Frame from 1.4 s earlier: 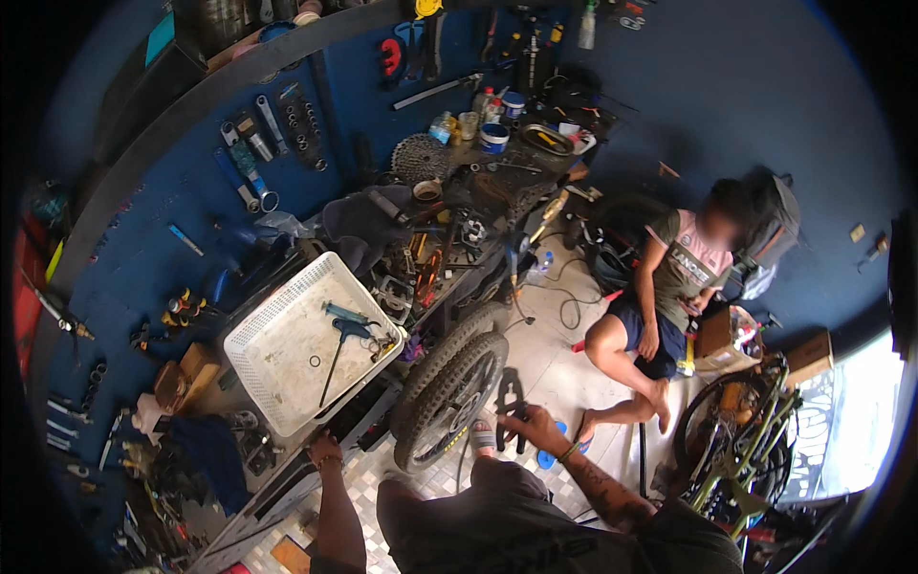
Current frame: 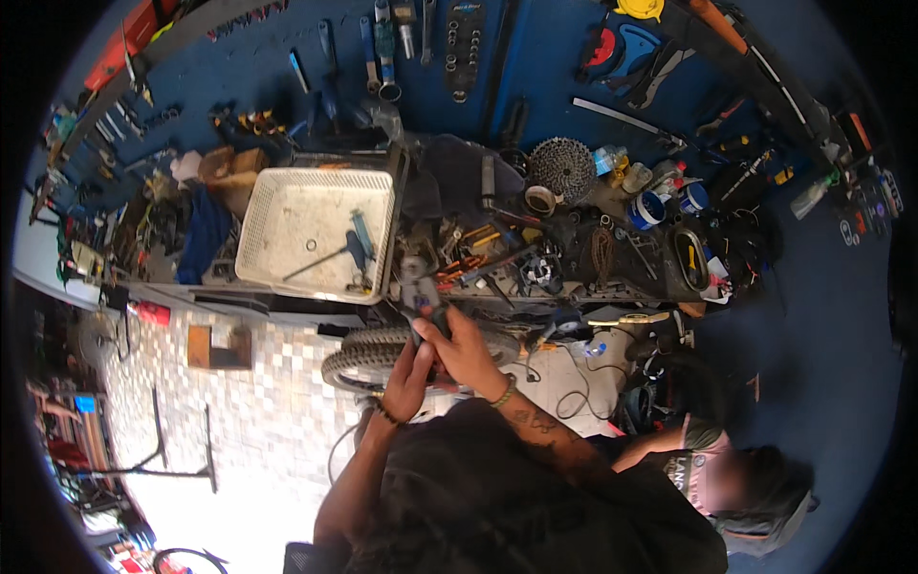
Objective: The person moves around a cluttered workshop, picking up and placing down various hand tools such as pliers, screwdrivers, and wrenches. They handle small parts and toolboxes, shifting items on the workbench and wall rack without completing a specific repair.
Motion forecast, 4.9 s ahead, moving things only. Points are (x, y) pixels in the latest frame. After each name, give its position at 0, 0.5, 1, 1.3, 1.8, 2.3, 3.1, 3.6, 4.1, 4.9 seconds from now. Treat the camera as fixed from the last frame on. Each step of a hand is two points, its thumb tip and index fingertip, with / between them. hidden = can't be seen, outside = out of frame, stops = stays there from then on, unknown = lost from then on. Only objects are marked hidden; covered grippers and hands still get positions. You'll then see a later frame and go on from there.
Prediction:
black pliers-like tool: (425, 304) (526, 171) (538, 8) outside outside hidden hidden hidden hidden hidden
left hand: (421, 344)/(437, 337) (422, 335)/(416, 308) (335, 492)/(335, 488) (372, 517)/(371, 513) (373, 517)/(374, 513) (363, 506)/(368, 503) (234, 445)/(244, 451) (250, 466)/(255, 466) (169, 425)/(175, 427) (127, 250)/(130, 245)
right hand: (421, 322)/(432, 313) (518, 188)/(514, 188) (525, 5)/(545, 5) (519, 4)/(545, 1) (529, 3)/outside (540, 59)/(549, 51) (247, 370)/(248, 362) (177, 293)/(183, 294) (144, 224)/(140, 210) (117, 210)/(115, 197)

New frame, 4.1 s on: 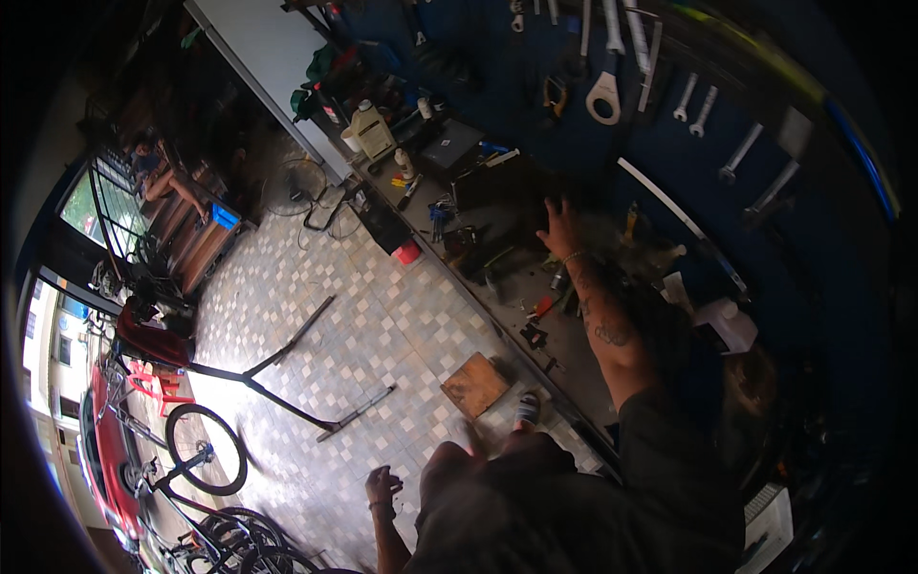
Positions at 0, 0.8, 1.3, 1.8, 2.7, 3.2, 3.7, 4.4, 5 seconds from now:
yellow-handled needle-nose pliers: hidden hidden hidden hidden hidden hidden hidden (397, 257) (437, 220)
small black case of bits: hidden hidden hidden hidden (467, 243) (488, 219) (501, 214) stops
left hand: (386, 468)/(387, 467) (484, 230)/(490, 224) (479, 228)/(479, 225) (484, 229)/(492, 227) (466, 262)/(469, 238) (490, 238)/(483, 220) (504, 234)/(496, 216) (419, 261)/(411, 266) (445, 227)/(442, 221)
right hand: (540, 224)/(547, 201) (544, 191)/(557, 168) (534, 217)/(529, 199) (542, 204)/(546, 192) (612, 362)/(625, 358) (605, 360)/(618, 355) (597, 372)/(610, 367) (482, 227)/(486, 224) (464, 213)/(468, 213)

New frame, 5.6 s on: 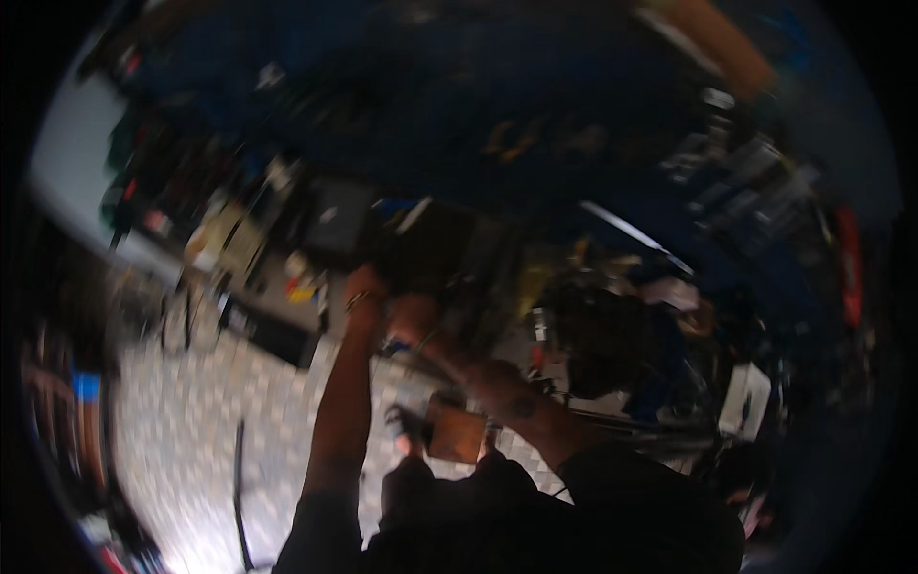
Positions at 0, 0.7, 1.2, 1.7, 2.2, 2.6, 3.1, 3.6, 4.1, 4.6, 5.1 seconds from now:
yellow-handled needle-nose pliers: hidden hidden hidden (417, 297) (442, 326) (401, 374) (351, 347) (416, 301) hidden hidden hidden
silver combination wrench: (494, 270) (793, 255) (792, 220) (793, 233) (793, 233) (793, 233) hidden hidden hidden hidden hidden
thin metal hex key: hidden hidden hidden (518, 313) (704, 164) (716, 121) (731, 137) (729, 135) hidden hidden hidden
left hand: (383, 280)/(374, 277) (373, 286)/(356, 280) (365, 279)/(350, 282) (445, 298)/(440, 297) (475, 329)/(474, 323) (424, 374)/(424, 375) (372, 350)/(372, 346) (422, 308)/(416, 293) (360, 296)/(359, 284) (362, 305)/(355, 302) (394, 313)/(387, 308)
right hand: (391, 329)/(396, 322) (732, 267)/(728, 257) (754, 230)/(744, 222) (538, 320)/(542, 300) (696, 182)/(711, 165) (726, 114)/(733, 110) (745, 116)/(752, 100) (748, 110)/(758, 91) (430, 300)/(433, 295) (411, 313)/(412, 309) (435, 326)/(437, 321)

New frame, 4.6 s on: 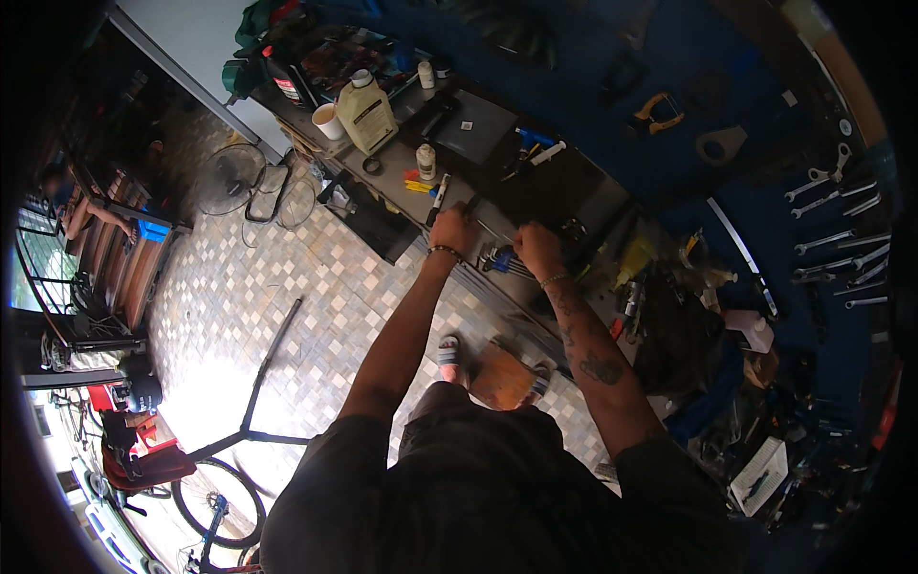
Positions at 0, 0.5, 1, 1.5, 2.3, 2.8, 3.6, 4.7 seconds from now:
yellow-handled needle-nose pliers: hidden hidden hidden (514, 353) (526, 377) (593, 357) hidden (531, 222)
left hand: (472, 218)/(465, 213) (501, 235)/(495, 228) (483, 309)/(497, 299) (415, 192)/(419, 181) (410, 193)/(405, 183) (415, 199)/(412, 189) (431, 206)/(433, 193) (502, 194)/(501, 212)
right hand: (515, 242)/(517, 240) (533, 264)/(536, 260) (524, 313)/(505, 313) (506, 344)/(494, 349) (517, 372)/(510, 373) (581, 339)/(573, 351) (510, 179)/(525, 182) (498, 245)/(498, 249)

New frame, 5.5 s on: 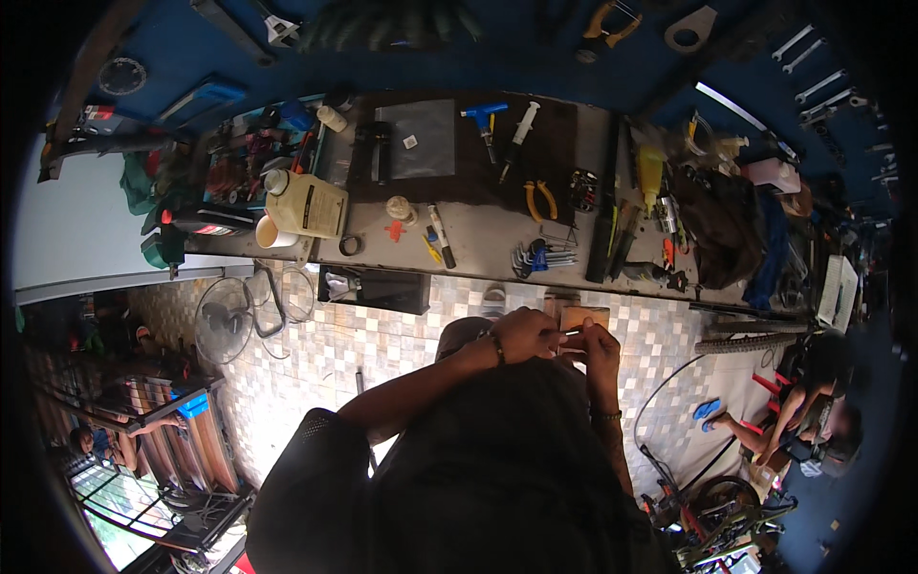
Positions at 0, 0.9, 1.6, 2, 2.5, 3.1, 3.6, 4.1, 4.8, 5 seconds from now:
yellow-handled needle-nose pliers: (539, 199) (536, 195) (675, 271) (728, 420) (726, 431) (726, 436) (727, 440) (733, 444) (729, 449) (726, 452)
thin metal rod part: (571, 333) (695, 406) (736, 412) (769, 415) (762, 423) (765, 423) (767, 422) (763, 426) (760, 435) (759, 444)
left hand: (567, 339)/(555, 339) (543, 197)/(527, 198) (669, 255)/(669, 256) (718, 431)/(709, 436) (721, 436)/(703, 446) (707, 393)/(675, 411) (718, 452)/(712, 452) (725, 459)/(721, 450) (720, 462)/(721, 452) (716, 467)/(717, 460)
right hand: (588, 321)/(573, 333) (711, 406)/(699, 403) (791, 410)/(785, 407) (808, 427)/(793, 429) (798, 434)/(783, 436) (795, 457)/(791, 459) (803, 428)/(795, 433) (791, 420)/(788, 428) stops

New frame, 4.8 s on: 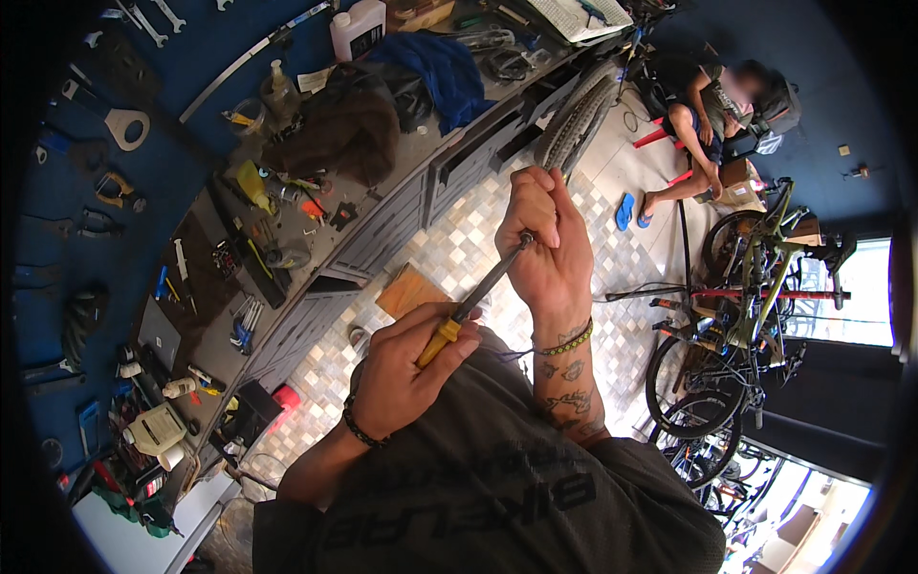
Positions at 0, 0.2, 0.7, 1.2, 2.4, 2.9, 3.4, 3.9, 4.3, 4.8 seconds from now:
yellow-handled needle-nose pliers: (458, 319) (458, 326) (439, 323) (441, 328) (429, 349) (408, 330) (318, 434) (242, 523) (224, 526) (161, 516)
thin metal rod part: (526, 238) (530, 251) (522, 295) (526, 309) (476, 338) (393, 274) (287, 408) (233, 511) (218, 527) hidden
left hand: (471, 341)/(471, 323) (473, 350)/(479, 335) (450, 351)/(445, 337) (458, 354)/(435, 335) (451, 366)/(432, 356) (432, 342)/(428, 337) (322, 423)/(334, 414) (242, 530)/(246, 504) (226, 533)/(225, 517) (199, 532)/(199, 520)
right hand: (558, 167)/(557, 185) (558, 159)/(557, 182) (527, 165)/(523, 204) (500, 181)/(502, 220) (432, 238)/(438, 267) (413, 235)/(376, 260) (385, 411)/(345, 390) (289, 530)/(260, 512) (257, 541)/(232, 527) (172, 527)/(162, 513)

